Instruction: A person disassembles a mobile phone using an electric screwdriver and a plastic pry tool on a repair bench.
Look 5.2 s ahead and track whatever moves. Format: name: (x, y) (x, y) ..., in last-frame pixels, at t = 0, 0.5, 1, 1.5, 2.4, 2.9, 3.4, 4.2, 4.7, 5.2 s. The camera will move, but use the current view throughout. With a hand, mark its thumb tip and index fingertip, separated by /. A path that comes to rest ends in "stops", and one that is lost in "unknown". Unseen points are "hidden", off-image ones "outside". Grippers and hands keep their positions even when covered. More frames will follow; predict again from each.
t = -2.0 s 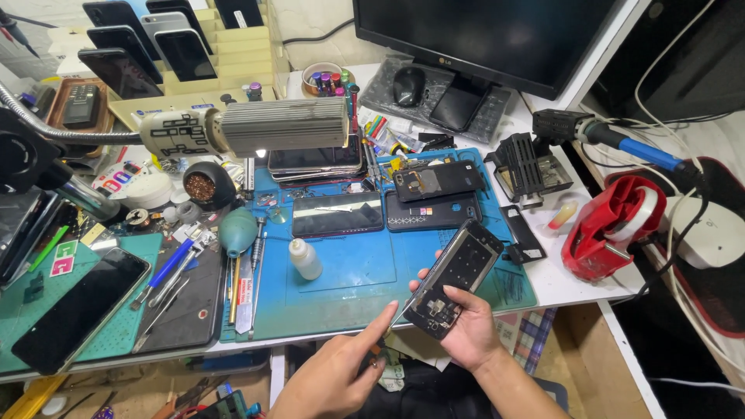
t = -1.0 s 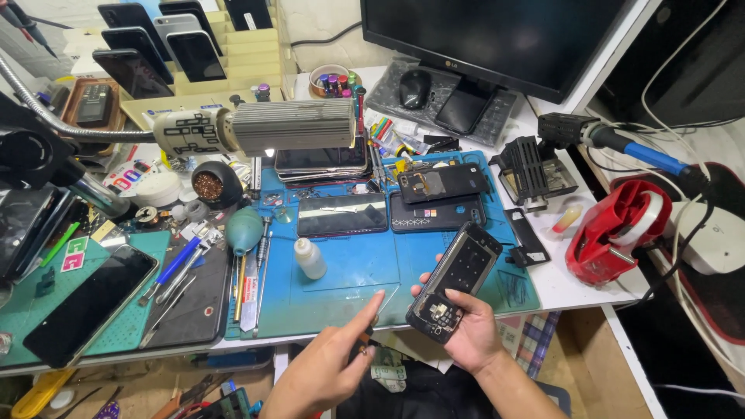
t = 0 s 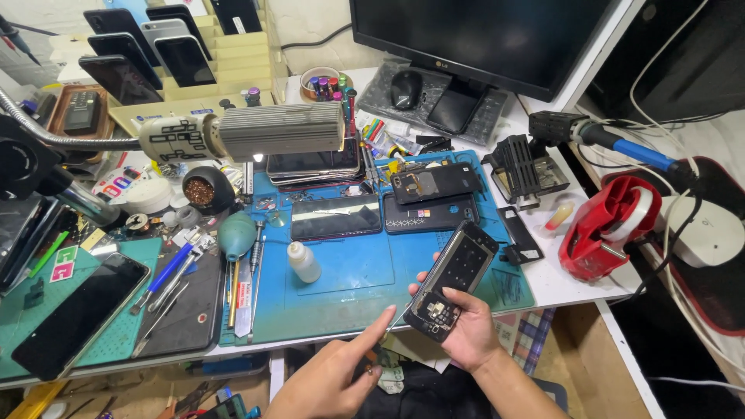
orange electric screwdriver: (369, 356) (370, 357) (372, 355) (373, 356) (380, 368) stops
left hand: (377, 370)/(394, 302) (375, 374)/(393, 303) (379, 369)/(393, 303) (382, 367)/(396, 304) (396, 375)/(401, 304) (385, 384)/(402, 316) (384, 381)/(397, 314) (383, 386)/(402, 313) (387, 382)/(402, 314) (388, 379)/(404, 314)

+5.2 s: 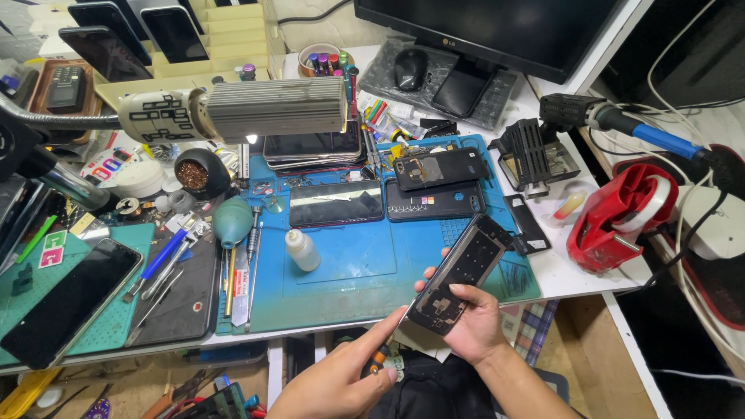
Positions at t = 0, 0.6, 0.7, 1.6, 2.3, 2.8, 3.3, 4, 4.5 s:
opened black phone frame: (460, 275) (459, 275) (459, 275) (456, 273) (435, 281) stops
orange electric screwdriver: (376, 363) (377, 364) (377, 365) (365, 352) (319, 369) (328, 365) (349, 373) (416, 375) (340, 369)
left hand: (389, 372)/(407, 306) (392, 377)/(406, 307) (392, 376)/(405, 306) (385, 364)/(394, 290) (348, 319)/(334, 250) (361, 323)/(347, 253) (386, 339)/(372, 263) (436, 377)/(422, 289) (360, 326)/(314, 254)
right hand: (451, 289)/(443, 255) (451, 288)/(441, 254) (451, 289)/(441, 254) (448, 286)/(437, 253) (438, 301)/(429, 267) (448, 287)/(456, 254) (447, 270)/(456, 238) (483, 272)/(468, 278) (448, 305)/(450, 338)

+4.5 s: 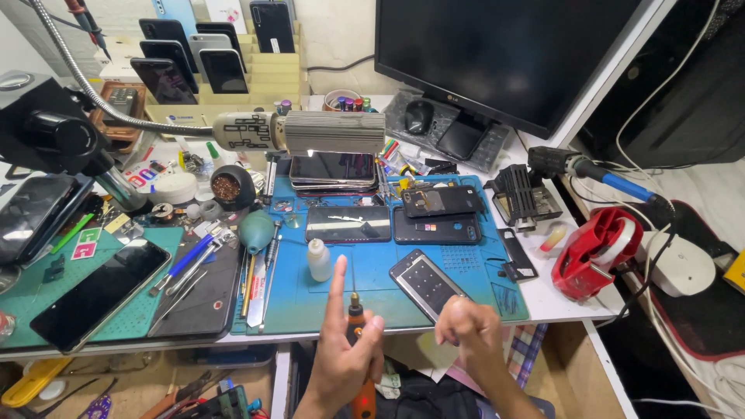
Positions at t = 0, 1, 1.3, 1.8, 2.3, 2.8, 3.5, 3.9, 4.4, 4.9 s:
opened black phone frame: (430, 291) (430, 291) (430, 291) (430, 291) (430, 291) (430, 291) (430, 291) (430, 291) (442, 303) (434, 310)
orange electric screwdriver: (360, 355) (373, 322) (373, 325) (370, 325) (338, 325) (221, 343) (280, 279) (275, 302) stops
left hand: (378, 320)/(341, 256) (382, 323)/(366, 268) (381, 325)/(367, 267) (382, 324)/(365, 269) (351, 338)/(356, 284) (230, 369)/(216, 307) (299, 301)/(272, 260) (415, 302)/(474, 272) (420, 310)/(486, 286) (421, 334)/(478, 282)
right hand: (453, 310)/(452, 342) (390, 363)/(386, 310) (389, 368)/(386, 313) (391, 370)/(377, 317) (457, 303)/(451, 263) (376, 403)/(422, 392) (393, 410)/(368, 394) outside outside outside/(368, 416)

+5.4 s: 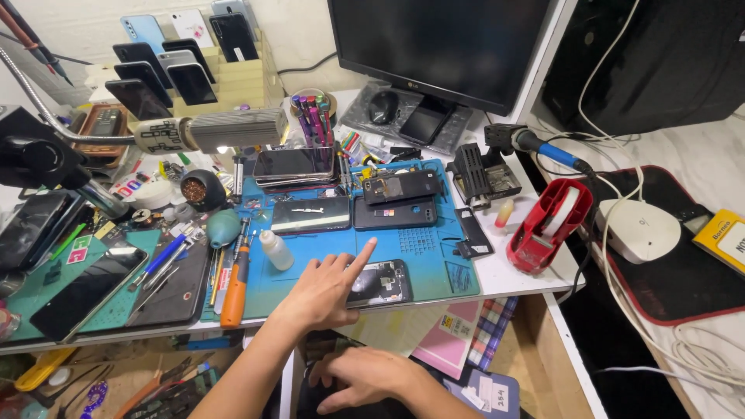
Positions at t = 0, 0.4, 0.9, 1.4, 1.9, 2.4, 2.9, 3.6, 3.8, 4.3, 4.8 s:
slim metal hand screwdriver: (233, 244) (233, 244) (233, 244) (234, 241) (228, 246) (154, 263) (324, 343) (276, 318) (293, 321) (228, 296) (271, 284)
left hand: (352, 315)/(374, 241) (357, 312)/(364, 235) (193, 298)/(202, 270) (234, 252)/(227, 266) (224, 267)/(212, 263) (147, 250)/(141, 283) (332, 378)/(331, 335) (298, 329)/(291, 326) (310, 337)/(309, 332) (258, 304)/(228, 275) (284, 289)/(269, 275)
right hand: (320, 409)/(315, 385) (324, 402)/(321, 383) (329, 329)/(331, 356) (310, 402)/(295, 379) (317, 383)/(310, 371) (317, 376)/(309, 372) (312, 345)/(316, 361) (388, 315)/(409, 234) (390, 305)/(407, 234) (380, 300)/(367, 286) (343, 314)/(350, 316)

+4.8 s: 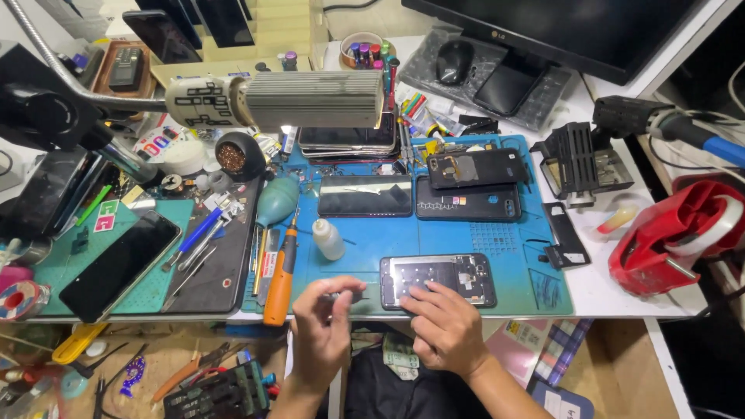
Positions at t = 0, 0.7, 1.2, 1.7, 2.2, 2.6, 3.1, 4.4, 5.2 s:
slim metal hand screwdriver: (338, 298) (386, 299) hidden hidden hidden hidden hidden hidden (381, 277)
left hand: (349, 300)/(334, 284) (384, 311)/(396, 298) (377, 316)/(398, 302) (406, 300)/(376, 293) (408, 293)/(377, 281) (403, 287)/(378, 274) (401, 297)/(371, 283) (386, 307)/(383, 292) (393, 288)/(388, 266)
right hand: (415, 332)/(418, 328) (419, 326)/(412, 323) (421, 327)/(414, 323) (420, 328)/(407, 319) (406, 313)/(408, 319) (425, 299)/(411, 295) (427, 297)/(413, 290) (427, 299)/(412, 291) (406, 301)/(409, 299)

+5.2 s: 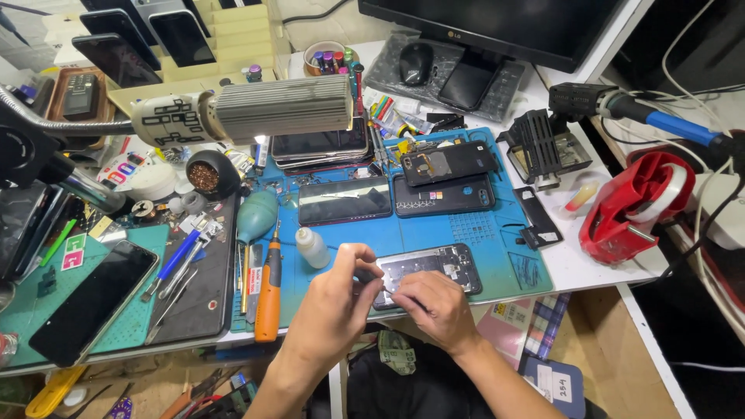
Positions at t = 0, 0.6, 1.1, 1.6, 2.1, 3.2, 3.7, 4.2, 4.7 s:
slim metal hand screwdriver: (365, 275) (369, 284) (371, 291) hidden hidden hidden hidden hidden hidden
left hand: (378, 284)/(371, 263) (378, 294)/(379, 280) (373, 305)/(375, 291) (374, 300)/(383, 290) (371, 304)/(375, 306) (396, 302)/(372, 290) (394, 305)/(371, 291) (383, 295)/(364, 288) (391, 326)/(411, 281)
right hand: (392, 297)/(395, 294) (399, 289)/(401, 289) (400, 291)/(403, 294) (404, 287)/(404, 283) (403, 290)/(405, 285) (402, 291)/(405, 294) (399, 291)/(402, 291) (400, 290)/(403, 290) (413, 290)/(410, 284)

